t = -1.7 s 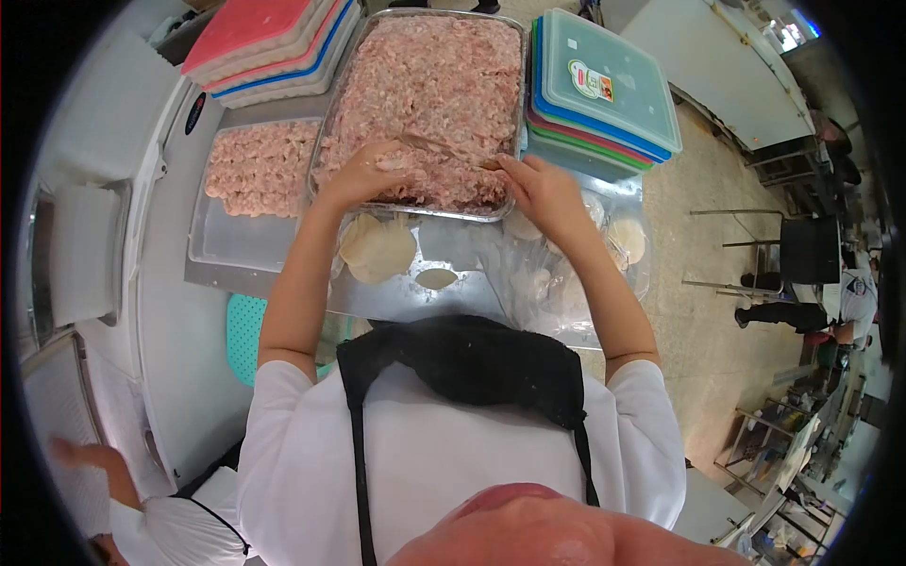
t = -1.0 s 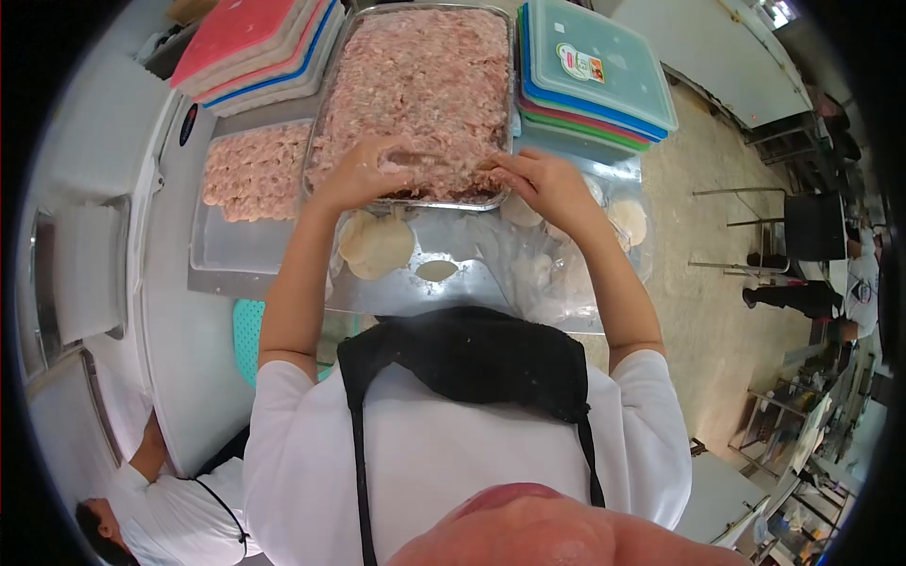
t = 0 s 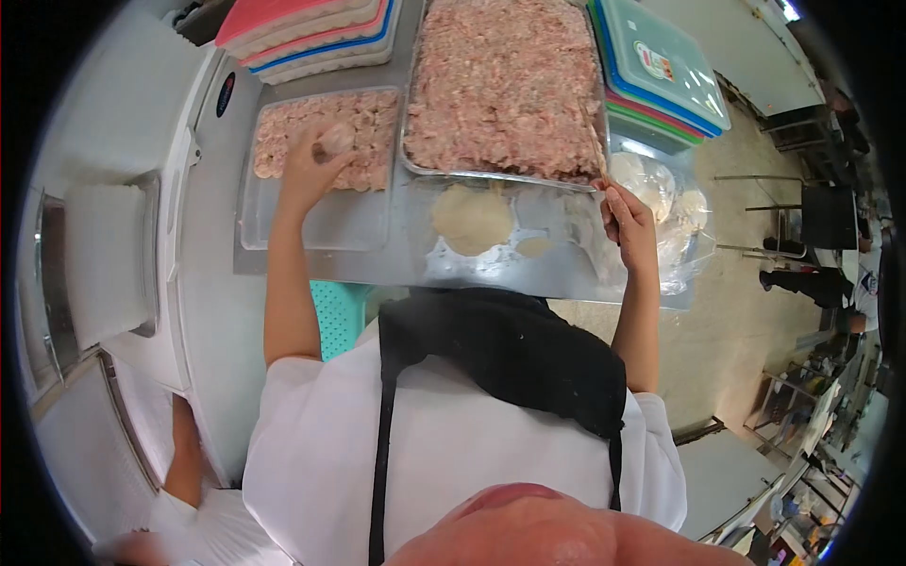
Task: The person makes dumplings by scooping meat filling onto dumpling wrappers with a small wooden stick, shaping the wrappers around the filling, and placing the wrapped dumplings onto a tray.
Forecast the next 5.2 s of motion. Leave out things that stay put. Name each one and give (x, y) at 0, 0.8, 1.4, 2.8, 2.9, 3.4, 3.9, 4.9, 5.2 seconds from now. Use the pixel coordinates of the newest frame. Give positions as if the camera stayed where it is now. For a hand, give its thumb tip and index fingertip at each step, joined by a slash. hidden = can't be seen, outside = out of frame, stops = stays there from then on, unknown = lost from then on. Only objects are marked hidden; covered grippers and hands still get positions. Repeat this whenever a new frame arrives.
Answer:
small wooden stick: (595, 158) (532, 157) (570, 173) (576, 138) (566, 135) (503, 131) (528, 149) (559, 123) (570, 143)
meat dumpling in round wrapper: (335, 140) (272, 178) (279, 187) stops
meat dumpling in round wrapper: hidden hidden (475, 219) (487, 191) (484, 198) (465, 111) (454, 125) (486, 123) (500, 136)
left hand: (345, 152)/(330, 120) (288, 186)/(264, 155) (466, 228)/(473, 211) (481, 178)/(475, 178) (487, 185)/(475, 183) (418, 77)/(468, 71) (401, 84)/(456, 87) (511, 144)/(500, 121) (523, 161)/(495, 111)
right hand: (610, 190)/(596, 182) (541, 183)/(529, 186) (597, 163)/(600, 165) (587, 147)/(582, 171) (580, 142)/(571, 165) (517, 150)/(510, 150) (564, 173)/(565, 163) (599, 158)/(591, 141) (612, 156)/(603, 147)

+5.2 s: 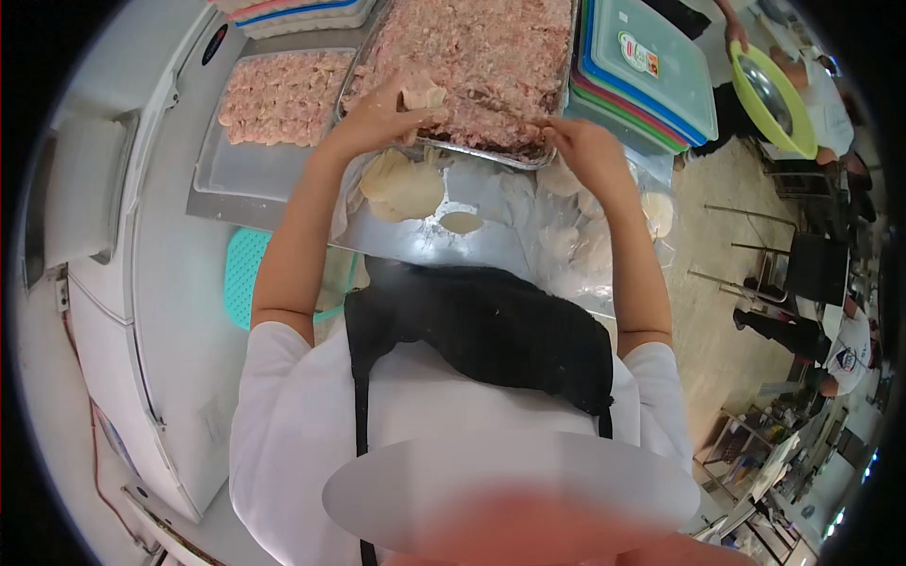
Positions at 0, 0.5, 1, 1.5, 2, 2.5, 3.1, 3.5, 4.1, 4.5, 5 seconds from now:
small wooden stick: (507, 113) (403, 129) (290, 130) (362, 145) (387, 144) (393, 150) (474, 130) (530, 135) (559, 128) (555, 116) (530, 107)
meat dumpling in round wrapper: (420, 96) (359, 105) (249, 130) (201, 140) (211, 136) (215, 121) (223, 124) (252, 136) (251, 133) (244, 140) (253, 138)
left hand: (437, 122)/(424, 73) (377, 128)/(381, 89) (252, 148)/(252, 118) (208, 150)/(200, 129) (214, 144)/(205, 130) (233, 140)/(222, 119) (246, 139)/(234, 115) (257, 149)/(244, 122) (266, 141)/(242, 114) (259, 147)/(232, 131) (263, 147)/(242, 122)
right hand: (552, 131)/(547, 123) (455, 149)/(457, 129) (310, 148)/(324, 129) (369, 178)/(377, 168) (387, 178)/(399, 168) (395, 186)/(400, 178) (475, 152)/(479, 144) (541, 156)/(538, 149) (577, 156)/(567, 148) (575, 145)/(563, 139) (541, 128)/(537, 122)

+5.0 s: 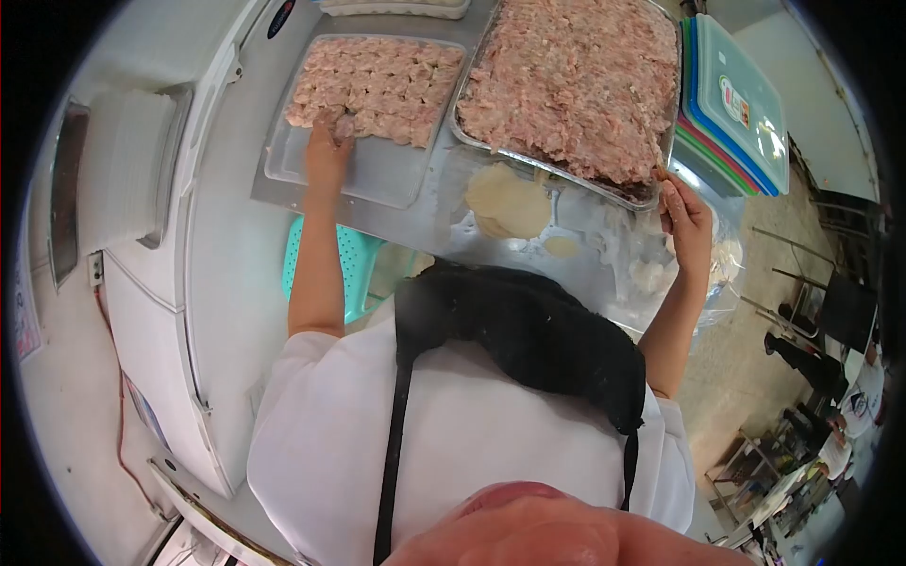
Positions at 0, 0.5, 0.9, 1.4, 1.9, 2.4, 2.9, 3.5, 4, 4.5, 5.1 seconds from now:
small wooden stick: (655, 158) (647, 163) (653, 174) (675, 175) (642, 191) (631, 191) (619, 134) (577, 137) (648, 107) (668, 130) (645, 145)
meat dumpling in round wrapper: hidden hidden hidden hidden (530, 213) (534, 206) (538, 128) (531, 88) (546, 63) (580, 77) (592, 91)
left hand: (352, 138)/(328, 109) (340, 131)/(315, 104) (355, 135)/(337, 105) (435, 147)/(437, 131) (524, 222)/(531, 204) (527, 193)/(532, 185) (527, 108)/(539, 100) (460, 48)/(524, 54) (533, 44)/(551, 40) (601, 85)/(589, 64) (612, 113)/(596, 78)
right hand: (666, 184)/(658, 173) (657, 190)/(647, 176) (662, 201)/(653, 189) (703, 183)/(708, 189) (647, 207)/(654, 212) (640, 196)/(637, 201) (631, 141)/(612, 154) (612, 180)/(614, 169) (673, 156)/(662, 156) (694, 162)/(676, 157) (663, 179)/(642, 181)

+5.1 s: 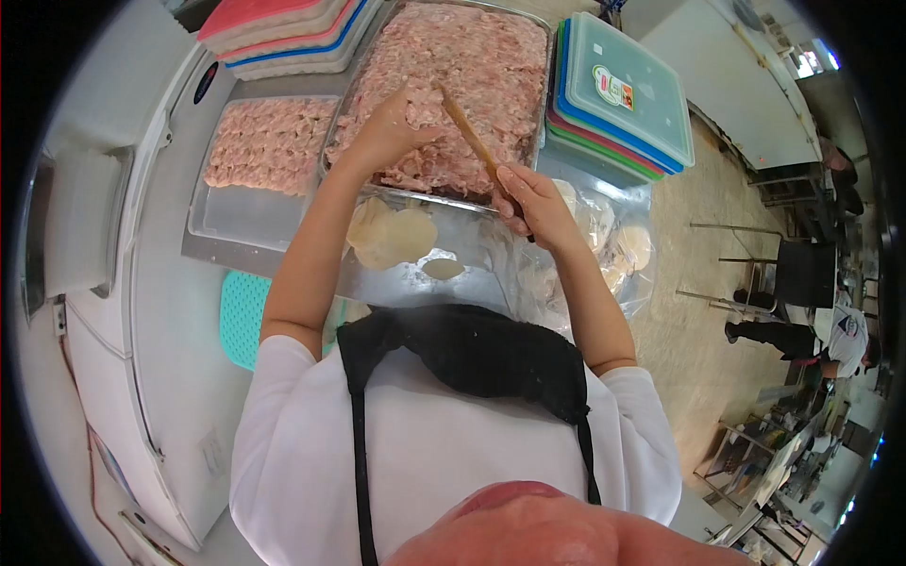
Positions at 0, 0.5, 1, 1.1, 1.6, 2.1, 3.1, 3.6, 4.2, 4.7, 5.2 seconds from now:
small wooden stick: (477, 146) (465, 132) (482, 125) (481, 119) (474, 115) (492, 109) (432, 186) (267, 183) (361, 219) (394, 227) (445, 192)
meat dumpling in round wrapper: (423, 110) (417, 119) (420, 111) (415, 117) (410, 119) (413, 115) (356, 168) (241, 186) (270, 211) (301, 200) (300, 204)
left hand: (443, 126)/(428, 97) (437, 134)/(435, 120) (411, 94)/(433, 106) (430, 112)/(429, 111) (432, 124)/(435, 119) (415, 100)/(443, 110) (374, 192)/(385, 146) (256, 207)/(260, 167) (273, 226)/(273, 196) (304, 214)/(302, 176) (363, 251)/(373, 227)
right hand: (501, 173)/(485, 181) (514, 156)/(511, 142) (512, 156)/(512, 135) (520, 152)/(517, 133) (530, 153)/(521, 134) (523, 147)/(523, 132) (468, 210)/(467, 194) (293, 221)/(304, 199) (365, 261)/(371, 249) (402, 263)/(412, 258) (467, 191)/(472, 194)

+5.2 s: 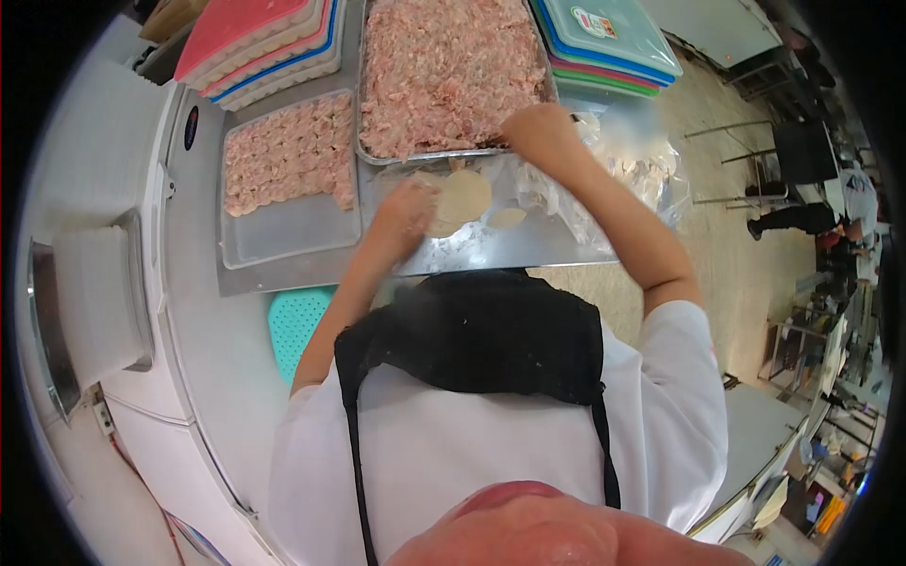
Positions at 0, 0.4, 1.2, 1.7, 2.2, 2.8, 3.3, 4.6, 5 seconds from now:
small wooden stick: (495, 140) (512, 126) (474, 115) (465, 72) (475, 118) (469, 93) (491, 84) (519, 84) (514, 90)
meat dumpling in round wrapper: hidden (463, 191) (430, 169) (413, 71) (395, 171) (425, 99) (429, 88) (447, 84) (431, 83)
left hand: (432, 217)/(435, 192) (474, 205)/(472, 198) (429, 160)/(425, 147) (383, 58)/(405, 48) (400, 179)/(409, 175) (392, 81)/(408, 72) (386, 71)/(415, 56) (473, 89)/(468, 48) (445, 104)/(419, 69)
right hand: (516, 134)/(521, 136) (550, 122)/(552, 123) (497, 119)/(499, 119) (486, 96)/(485, 81) (492, 124)/(507, 126) (495, 108)/(487, 100) (541, 109)/(535, 97) (557, 91)/(549, 95) (555, 98)/(549, 93)

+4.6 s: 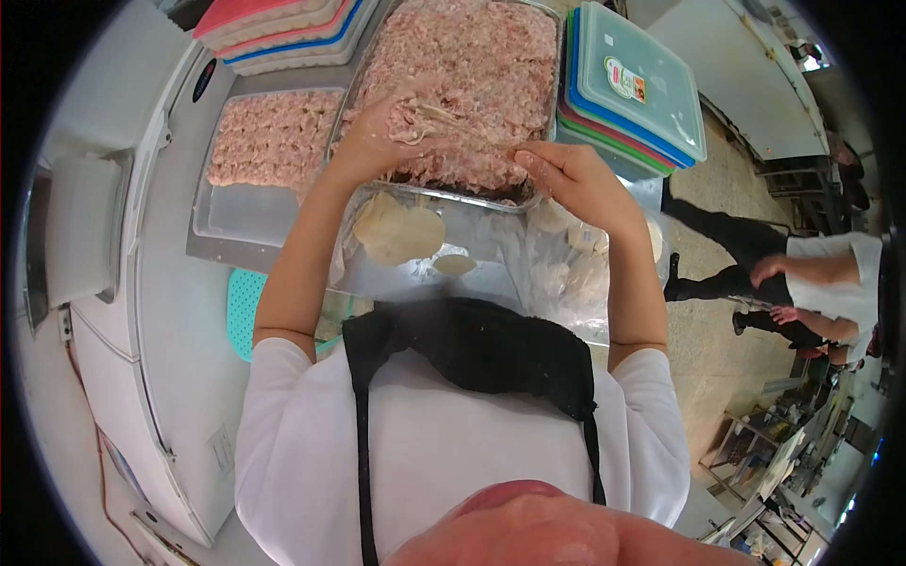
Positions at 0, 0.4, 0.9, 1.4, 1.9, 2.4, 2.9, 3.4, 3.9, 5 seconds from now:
small wooden stick: (484, 140) (501, 135) (470, 136) (457, 159) (496, 142) (469, 153) (397, 194) (281, 207) (422, 236) (498, 157)
meat dumpling in round wrapper: (408, 123) (408, 111) (418, 126) (414, 143) (410, 131) (400, 143) (297, 174) (223, 203) (268, 211) (289, 203)
left hand: (435, 134)/(443, 86) (413, 138)/(402, 92) (426, 150)/(433, 103) (428, 166)/(437, 132) (422, 148)/(415, 114) (429, 164)/(424, 132) (331, 195)/(332, 149) (246, 218)/(251, 185) (284, 216)/(277, 182) (404, 224)/(408, 208)
right hand: (523, 159)/(518, 158) (542, 155)/(539, 147) (518, 167)/(510, 154) (495, 183)/(488, 169) (538, 163)/(534, 152) (513, 186)/(512, 166) (446, 219)/(443, 200) (308, 237)/(316, 214) (428, 290)/(433, 277) (517, 172)/(531, 180)

